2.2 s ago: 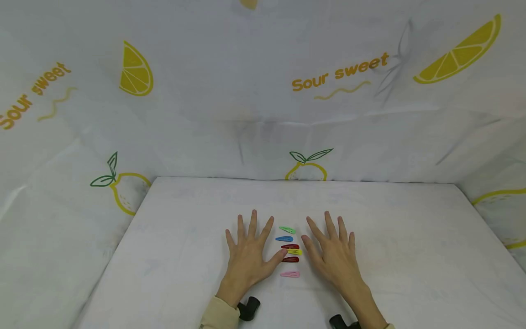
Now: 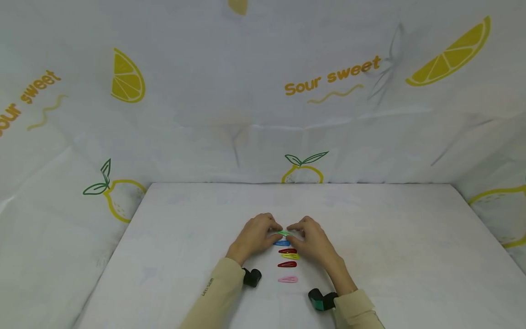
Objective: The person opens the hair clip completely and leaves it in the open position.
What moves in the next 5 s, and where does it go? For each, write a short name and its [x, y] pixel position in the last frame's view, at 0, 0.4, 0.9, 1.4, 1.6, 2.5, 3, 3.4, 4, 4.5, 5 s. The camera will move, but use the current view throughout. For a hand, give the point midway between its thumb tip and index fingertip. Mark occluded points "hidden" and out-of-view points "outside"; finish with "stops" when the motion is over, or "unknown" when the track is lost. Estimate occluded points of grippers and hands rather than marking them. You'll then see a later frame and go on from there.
green hair clip: [284, 233] [284, 233] [284, 231] [285, 241] [286, 244] [285, 247] [285, 246] [285, 246] [285, 247] [288, 246] [289, 248]
left hand: [288, 235] [289, 235] [288, 233] [290, 244] [291, 247] [292, 252] stops
right hand: [293, 236] [293, 237] [291, 235] [292, 245] [291, 248] [292, 250] [291, 250] [292, 250] stops

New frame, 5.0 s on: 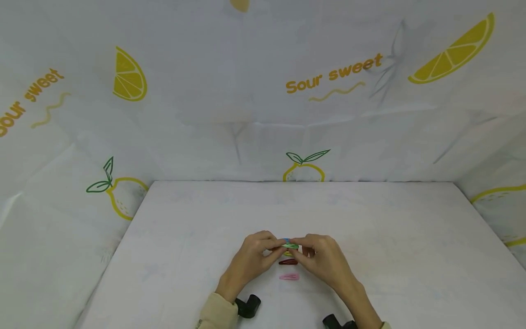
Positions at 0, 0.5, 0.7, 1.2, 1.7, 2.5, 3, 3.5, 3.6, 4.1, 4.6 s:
green hair clip: [290, 246] [304, 237] [310, 236] [318, 235] [318, 237] [319, 237] [319, 237] hidden hidden hidden hidden
left hand: [293, 249] [291, 250] [291, 253] [291, 254] [292, 255] [293, 254] [289, 253] [284, 244] stops
right hand: [296, 250] [311, 242] [318, 240] [326, 240] [326, 241] [326, 242] [325, 240] [312, 240] [308, 240] [295, 237] [292, 241]

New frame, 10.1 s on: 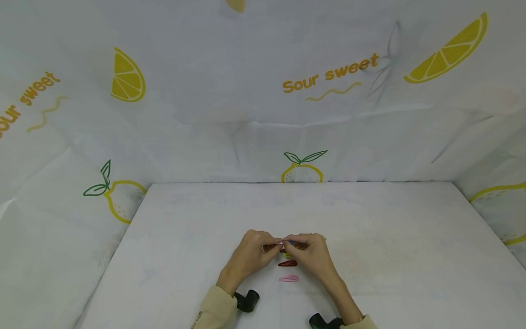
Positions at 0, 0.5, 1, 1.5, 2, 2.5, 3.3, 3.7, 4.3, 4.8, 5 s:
blue hair clip: [284, 242] [284, 243] [286, 243] [288, 245] [296, 241] [325, 236] [337, 238] stops
right hand: [289, 245] [288, 246] [290, 247] [294, 250] [303, 247] [333, 242] [345, 242] [346, 242] [348, 241] [343, 241] [330, 243]

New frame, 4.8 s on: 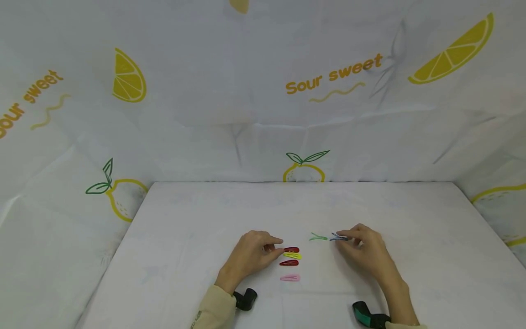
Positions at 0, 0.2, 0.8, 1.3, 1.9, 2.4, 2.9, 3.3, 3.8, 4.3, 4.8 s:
right hand: [344, 241] [331, 243] [303, 249] [303, 251] [301, 252] [298, 251] [296, 251] [295, 254] [293, 255] [294, 252] [294, 246]

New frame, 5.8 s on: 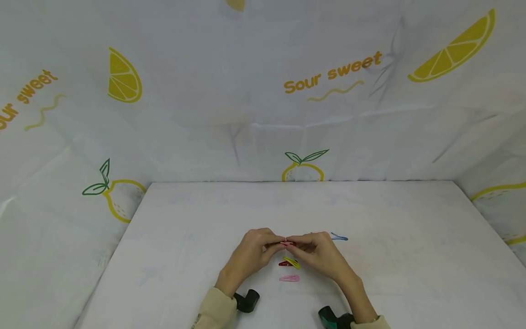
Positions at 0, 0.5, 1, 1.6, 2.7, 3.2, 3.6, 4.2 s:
red hair clip: [287, 243] [286, 242] [286, 243] [286, 242] [288, 243] [290, 245] [299, 244] [318, 248]
right hand: [292, 247] [293, 246] [293, 246] [291, 245] [293, 248] [297, 251] [308, 251] [327, 255]

